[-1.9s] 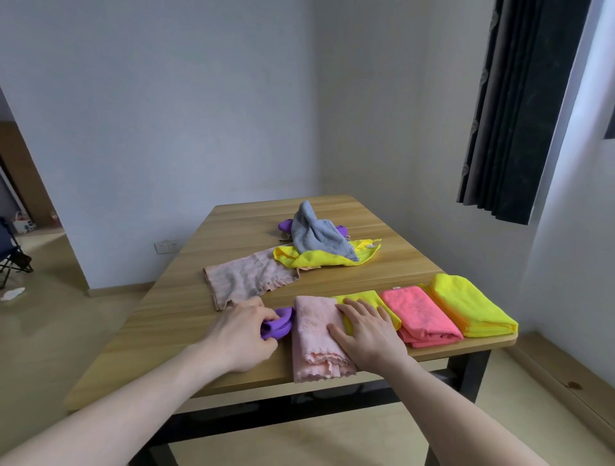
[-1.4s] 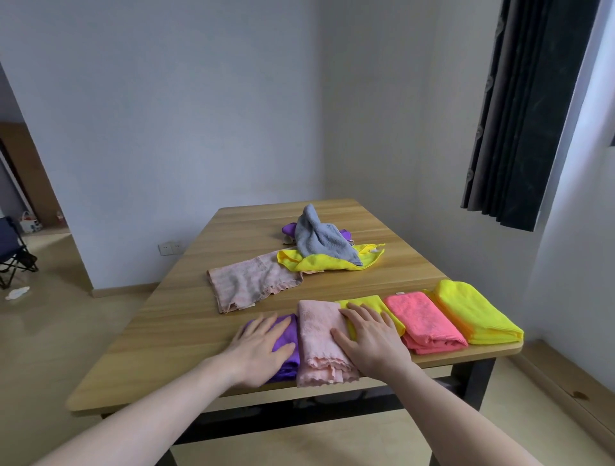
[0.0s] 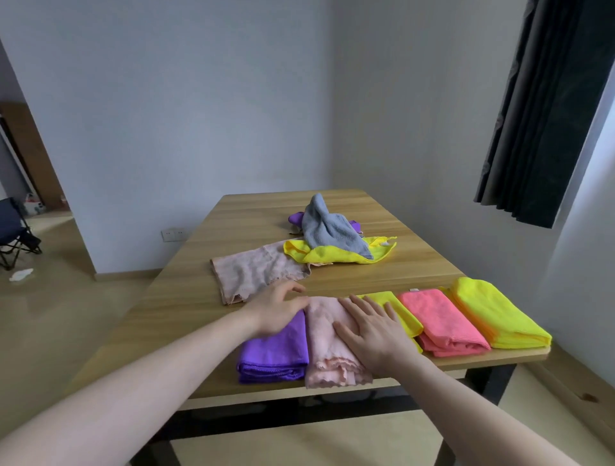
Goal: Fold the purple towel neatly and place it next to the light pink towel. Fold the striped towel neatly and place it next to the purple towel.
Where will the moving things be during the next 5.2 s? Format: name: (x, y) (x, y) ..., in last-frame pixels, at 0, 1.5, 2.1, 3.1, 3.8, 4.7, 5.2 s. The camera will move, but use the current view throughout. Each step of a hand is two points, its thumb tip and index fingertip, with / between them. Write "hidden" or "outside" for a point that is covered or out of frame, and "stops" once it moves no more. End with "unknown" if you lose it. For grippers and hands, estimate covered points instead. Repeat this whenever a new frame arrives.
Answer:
pink and white striped towel: (256, 270) (261, 232) (201, 178) (318, 207) (374, 240) (305, 225) (287, 142)
left hand: (306, 295)/(303, 289) (205, 108)/(205, 110) outside outside outside (193, 72)/(171, 87) (177, 10)/(176, 30)
right hand: (337, 318)/(341, 294) (335, 317)/(340, 294) (283, 167)/(296, 153) (394, 33)/(406, 71) (409, 93)/(410, 63) (396, 109)/(401, 129) (382, 46)/(378, 69)

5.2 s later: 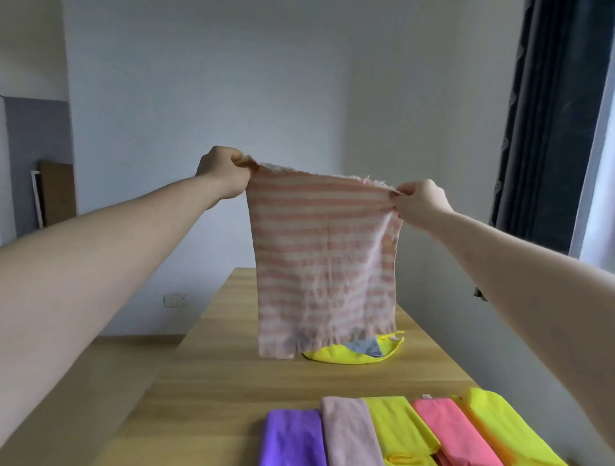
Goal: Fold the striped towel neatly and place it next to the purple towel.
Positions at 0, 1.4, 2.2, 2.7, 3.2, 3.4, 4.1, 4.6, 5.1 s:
pink and white striped towel: (325, 261) (315, 390) (314, 393) (313, 396) (313, 398) (314, 396) (311, 365) (311, 353) (314, 325)
left hand: (254, 162)/(248, 172) (243, 343)/(236, 348) (257, 352)/(248, 347) (259, 361)/(256, 364) (262, 372)/(257, 356) (259, 377)/(263, 367) (256, 320)/(257, 316) (252, 337)/(259, 333) (254, 283)/(254, 294)
right hand: (401, 196)/(397, 210) (382, 353)/(401, 367) (373, 362)/(373, 370) (374, 369)/(375, 370) (371, 379)/(374, 369) (372, 383)/(376, 370) (363, 327)/(364, 331) (366, 341)/(361, 340) (377, 291)/(379, 302)

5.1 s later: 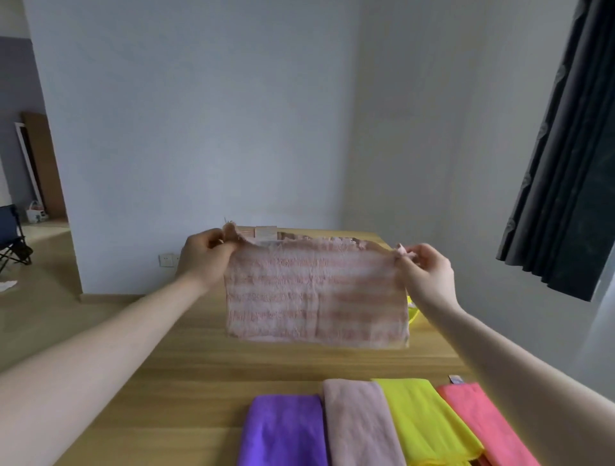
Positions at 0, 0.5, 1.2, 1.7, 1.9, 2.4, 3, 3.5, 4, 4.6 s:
pink and white striped towel: (316, 292) (319, 333) (323, 351) (328, 353) (327, 354) (332, 353) (332, 352) (318, 350) (288, 354) (306, 348)
left hand: (237, 236)/(237, 251) (256, 296)/(259, 292) (243, 336)/(250, 334) (270, 339)/(280, 337) (314, 345)/(314, 335) (333, 364)/(335, 353) (256, 350)/(254, 336) (269, 354)/(264, 342) (267, 352)/(266, 345) (259, 362)/(281, 338)
right hand: (401, 249)/(404, 264) (391, 309)/(383, 310) (414, 340)/(395, 336) (403, 346)/(396, 344) (391, 357)/(396, 341) (393, 362)/(407, 341) (408, 353)/(418, 329) (351, 276)/(357, 278) (288, 339)/(285, 329) (337, 337)/(352, 331)

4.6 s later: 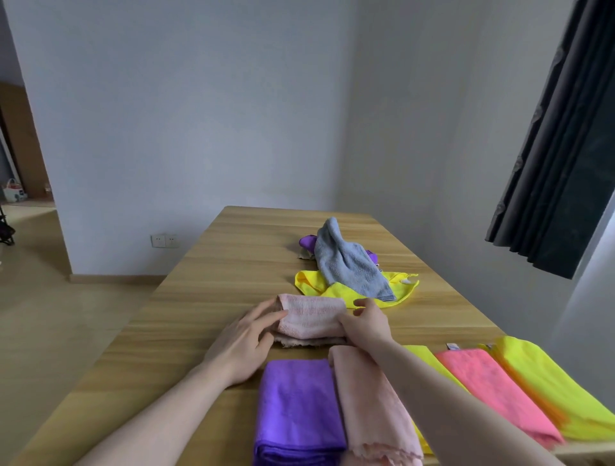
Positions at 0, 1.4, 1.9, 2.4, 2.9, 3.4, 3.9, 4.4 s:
pink and white striped towel: (311, 319) (309, 324) (313, 318) (312, 316) (254, 297) (225, 383) (217, 426) (205, 419)
left hand: (268, 331)/(288, 309) (296, 313)/(297, 289) (298, 318)/(285, 316) (294, 317)/(281, 321) (244, 289)/(228, 283) (213, 369)/(189, 334) (262, 390)/(255, 350) (289, 406)/(258, 362)
right hand: (341, 308)/(355, 304) (331, 318)/(333, 304) (333, 312)/(341, 294) (323, 369)/(334, 349) (324, 381)/(337, 357) (320, 385)/(335, 365) stops

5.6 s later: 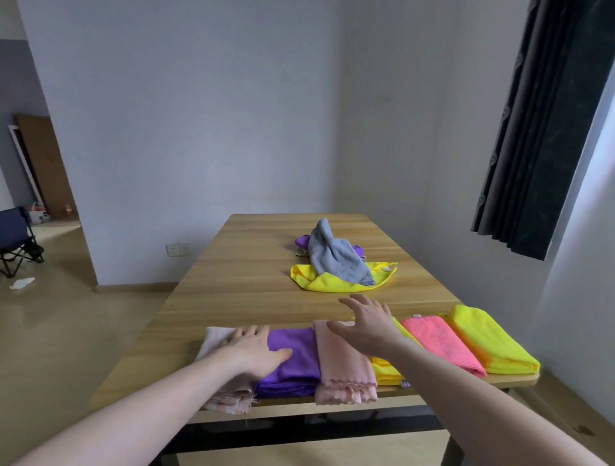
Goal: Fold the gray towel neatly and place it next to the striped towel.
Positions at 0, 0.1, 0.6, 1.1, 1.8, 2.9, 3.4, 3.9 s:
gray towel: (335, 257) (335, 257) (335, 257) (335, 257) (335, 260) (335, 242) (321, 228) (311, 240)
left hand: (292, 346)/(265, 322) (295, 343)/(266, 320) (331, 291)/(321, 273) (330, 296)/(334, 276) (332, 293)/(333, 292) (321, 208)/(321, 218) (309, 110)/(311, 121) (301, 100)/(298, 116)
right hand: (329, 319)/(340, 297) (338, 319)/(348, 299) (357, 323)/(363, 313) (360, 324)/(363, 314) (360, 324)/(364, 314) (360, 293)/(367, 282) (354, 204)/(365, 193) (319, 165)/(336, 153)

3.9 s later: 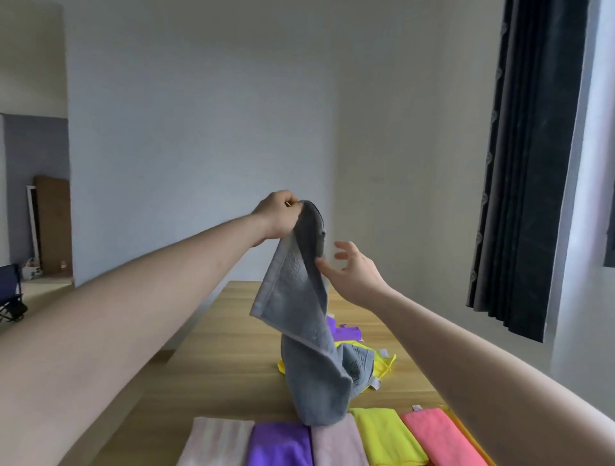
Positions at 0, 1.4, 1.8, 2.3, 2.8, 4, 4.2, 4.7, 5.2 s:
gray towel: (307, 322) (303, 282) (315, 241) (295, 268) (285, 323) (296, 441) (308, 406) (314, 279) (312, 315)
left hand: (303, 201)/(299, 212) (245, 194)/(253, 196) (243, 129)/(244, 123) (244, 168)/(241, 176) (262, 259)/(258, 283) (254, 365)/(252, 366) (251, 302)/(254, 307) (241, 174)/(249, 168) (261, 223)/(264, 215)
right hand: (317, 257)/(333, 243) (354, 196)/(349, 197) (357, 128)/(353, 124) (349, 163)/(349, 173) (333, 257)/(332, 265) (331, 365)/(341, 371) (346, 309)/(346, 322) (364, 195)/(361, 196) (368, 261)/(353, 259)

